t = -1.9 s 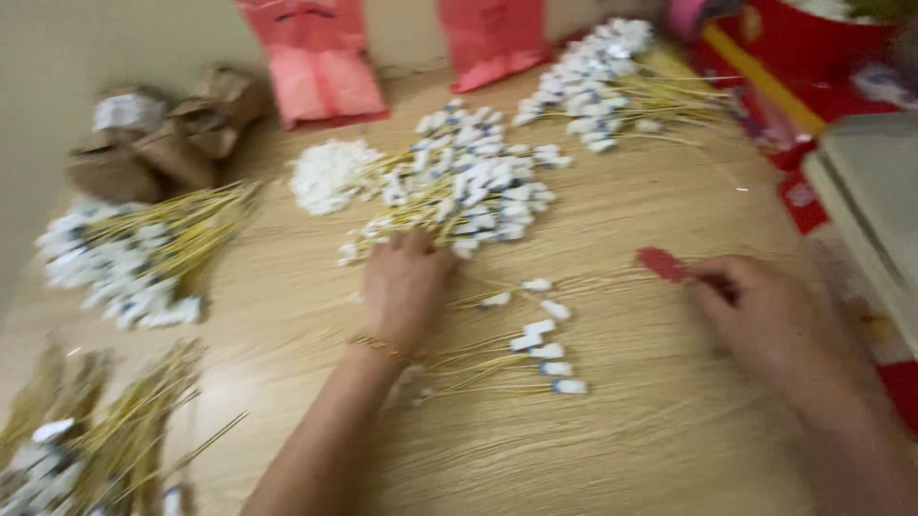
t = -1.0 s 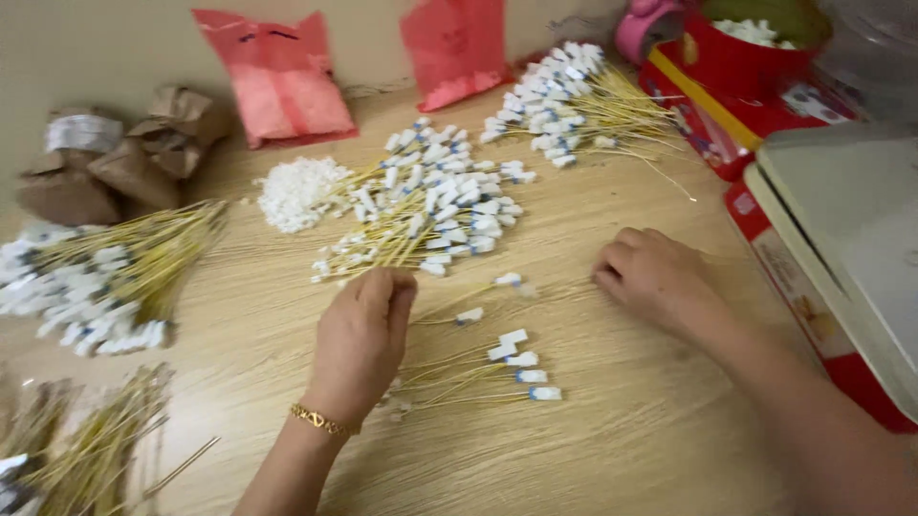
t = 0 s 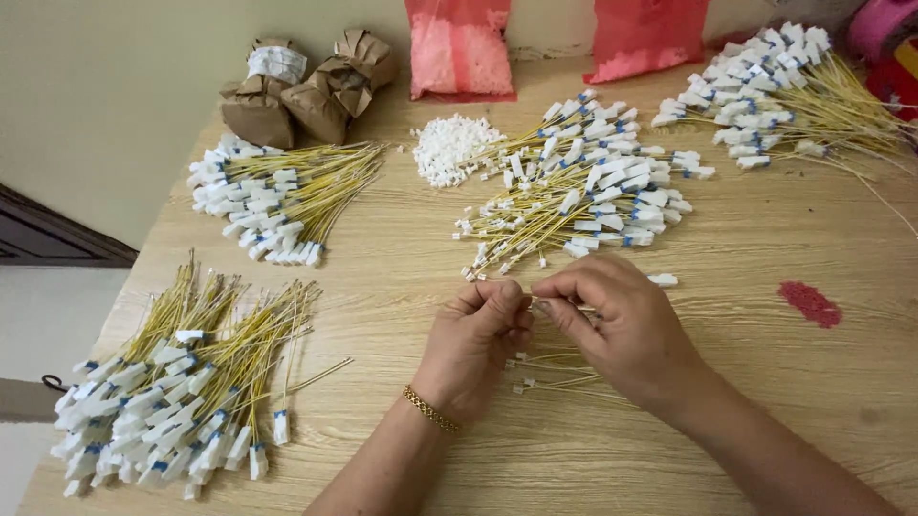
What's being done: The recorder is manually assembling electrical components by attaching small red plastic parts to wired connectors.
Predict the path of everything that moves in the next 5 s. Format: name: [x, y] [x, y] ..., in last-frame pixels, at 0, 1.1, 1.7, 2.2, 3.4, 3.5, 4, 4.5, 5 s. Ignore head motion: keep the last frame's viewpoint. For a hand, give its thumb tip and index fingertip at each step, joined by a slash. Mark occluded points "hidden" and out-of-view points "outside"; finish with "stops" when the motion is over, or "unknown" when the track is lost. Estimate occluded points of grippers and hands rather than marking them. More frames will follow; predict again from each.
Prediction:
yellow wire with white connector: [581, 310] [581, 317] [581, 317] [595, 355] [607, 360] [609, 362] [593, 381] [580, 398] [580, 398]
left hand: [515, 285]/[515, 300] [525, 301]/[519, 281] [523, 301]/[518, 275] [522, 300]/[518, 272] [537, 313]/[535, 269] [540, 314]/[538, 271] [544, 322]/[544, 284] [520, 314]/[514, 309] [532, 303]/[526, 292]
right hand: [550, 300]/[541, 296] [544, 308]/[537, 305] [545, 312]/[538, 309] [549, 317]/[541, 308] [575, 326]/[554, 318] [573, 323]/[555, 314] [565, 328]/[547, 324] [683, 330]/[668, 306] [825, 298]/[811, 296]

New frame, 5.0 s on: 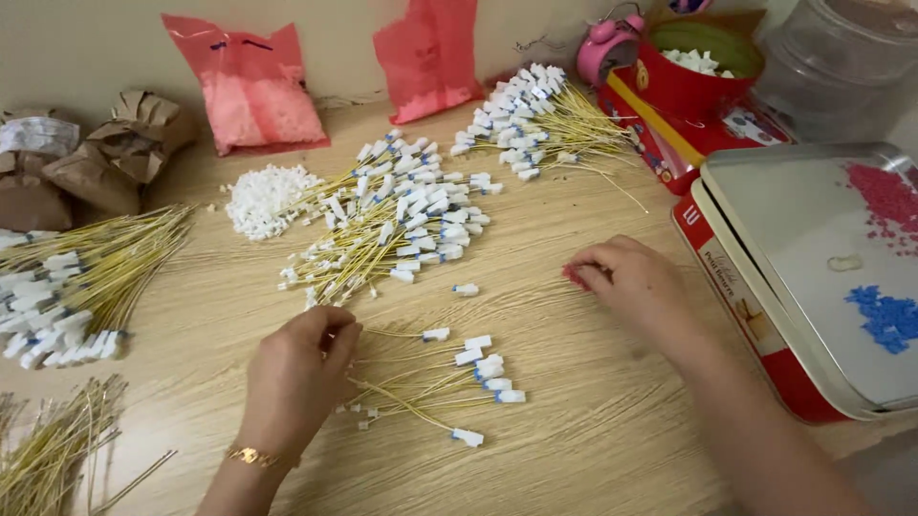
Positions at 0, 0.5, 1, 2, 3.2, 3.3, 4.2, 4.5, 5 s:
yellow wire with white connector: [406, 307] [383, 313] [394, 322] [379, 326] [385, 338] [385, 339] [358, 340] [416, 355] [416, 355]
yellow wire with white connector: [384, 334] [384, 334] [384, 334] [384, 334] [384, 334] [384, 334] [384, 334] [384, 334] [413, 335]
left hand: [352, 336]/[348, 327] [344, 338]/[345, 321] [349, 333]/[358, 318] [336, 333]/[334, 311] [347, 345]/[337, 314] [347, 345]/[337, 312] [304, 330]/[306, 311] [322, 320]/[321, 318] [328, 327]/[328, 323]
right hand: [580, 270]/[574, 270] [568, 272]/[567, 272] [512, 292]/[514, 293] [365, 338]/[362, 327] [361, 346]/[356, 345] [361, 349]/[356, 346] [383, 363]/[366, 363] [537, 269]/[526, 254] [576, 270]/[555, 264]

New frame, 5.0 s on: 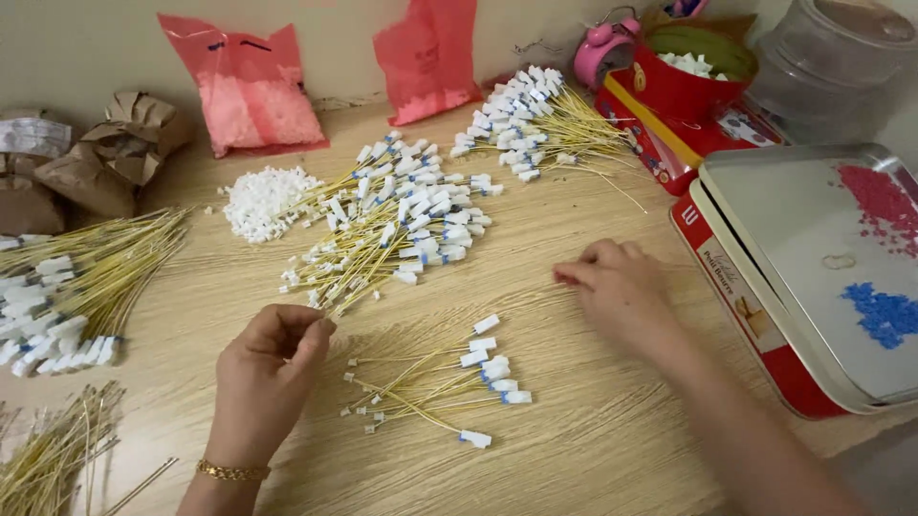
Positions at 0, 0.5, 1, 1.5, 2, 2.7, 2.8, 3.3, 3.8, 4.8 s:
left hand: [326, 333]/[326, 329] [345, 343]/[348, 325] [349, 342]/[353, 329] [353, 342]/[345, 326] [348, 343]/[334, 321] [349, 355]/[335, 324] [351, 356]/[337, 324] [351, 358]/[336, 324] [353, 367]/[337, 323] [346, 359]/[332, 319]
right hand: [577, 275]/[556, 269] [549, 283]/[550, 282] [522, 282]/[535, 290] [381, 338]/[374, 323] [369, 353]/[357, 344] [366, 348]/[359, 346] [365, 344]/[356, 347] [365, 351]/[358, 353] [384, 363]/[372, 354] [357, 355]/[352, 360]

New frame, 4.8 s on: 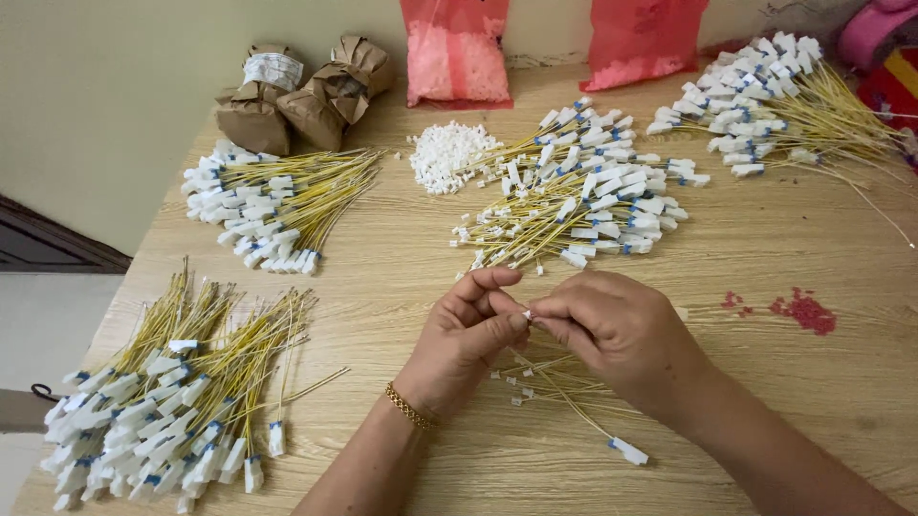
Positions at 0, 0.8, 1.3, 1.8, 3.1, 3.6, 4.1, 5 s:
yellow wire with white connector: [595, 318] [588, 322] [585, 323] [586, 323] [594, 331] [579, 334] stops
yellow wire with white connector: hidden hidden hidden hidden hidden hidden [513, 246] [541, 250]
left hand: [523, 320]/[513, 277] [521, 321]/[512, 277] [521, 321]/[512, 277] [520, 320]/[510, 279] [536, 339]/[538, 282] [516, 332]/[511, 329] [469, 280]/[460, 277] [495, 272]/[489, 257]
right hand: [544, 319]/[538, 323] [547, 325]/[530, 320] [544, 328]/[533, 317] [546, 322]/[536, 321] [559, 338]/[538, 333] [780, 269]/[767, 252] [766, 297]/[766, 300] [750, 271]/[753, 251]

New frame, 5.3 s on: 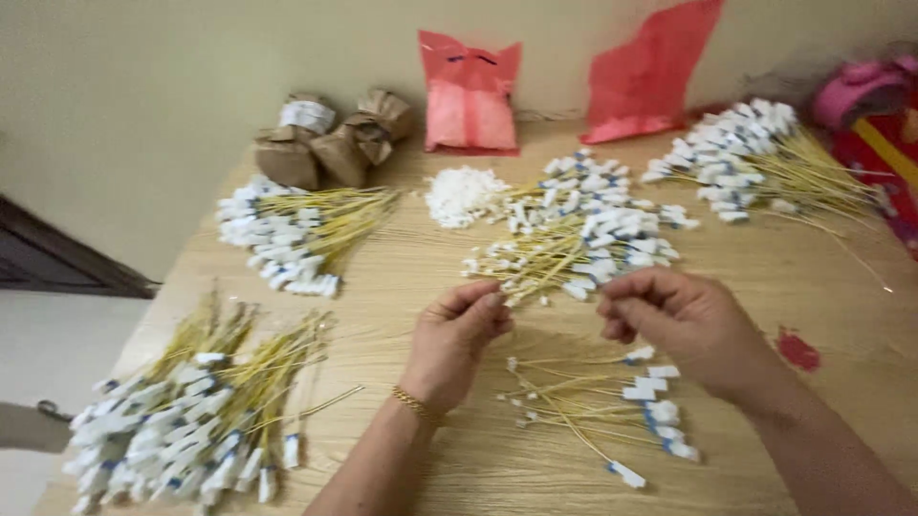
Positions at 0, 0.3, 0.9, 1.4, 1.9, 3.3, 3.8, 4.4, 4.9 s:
yellow wire with white connector: [552, 280] [551, 271] [556, 288] [564, 326] [574, 364] [582, 369] [582, 369] hidden hidden
left hand: [492, 302]/[495, 290] [497, 306]/[495, 288] [517, 320]/[510, 293] [515, 329]/[510, 299] [519, 334]/[511, 297] [509, 317]/[499, 300] [516, 302]/[511, 286] [510, 301]/[513, 291] [520, 315]/[517, 295]
right hand: [624, 313]/[603, 301] [536, 326]/[526, 297] [531, 321]/[529, 319] [531, 334]/[528, 328] [545, 339]/[533, 336] [735, 339]/[729, 334] [705, 328]/[717, 332] [552, 313]/[541, 294] [543, 314]/[532, 305]

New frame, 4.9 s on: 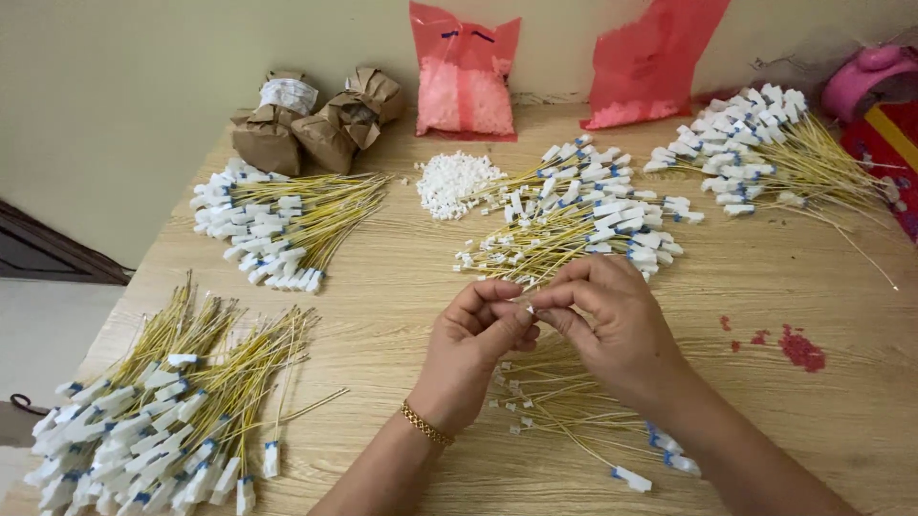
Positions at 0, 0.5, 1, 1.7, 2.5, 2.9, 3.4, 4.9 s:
yellow wire with white connector: [565, 274] [574, 312] [586, 363] [570, 345] [586, 369] [586, 369] [586, 369] hidden
yellow wire with white connector: hidden hidden hidden hidden [542, 257] [564, 266] [566, 270] [565, 284]
left hand: [522, 317]/[518, 295] [526, 326]/[524, 297] [524, 322]/[515, 282] [510, 353]/[521, 339] [498, 302]/[501, 299] [511, 306]/[524, 292] [512, 299]/[525, 293] [512, 310]/[506, 285]
right hand: [547, 316]/[535, 307] [544, 324]/[537, 318] [551, 327]/[539, 323] [564, 335]/[551, 325] [757, 311]/[751, 314] [740, 310]/[735, 314] [740, 316]/[737, 317] [551, 320]/[542, 312]

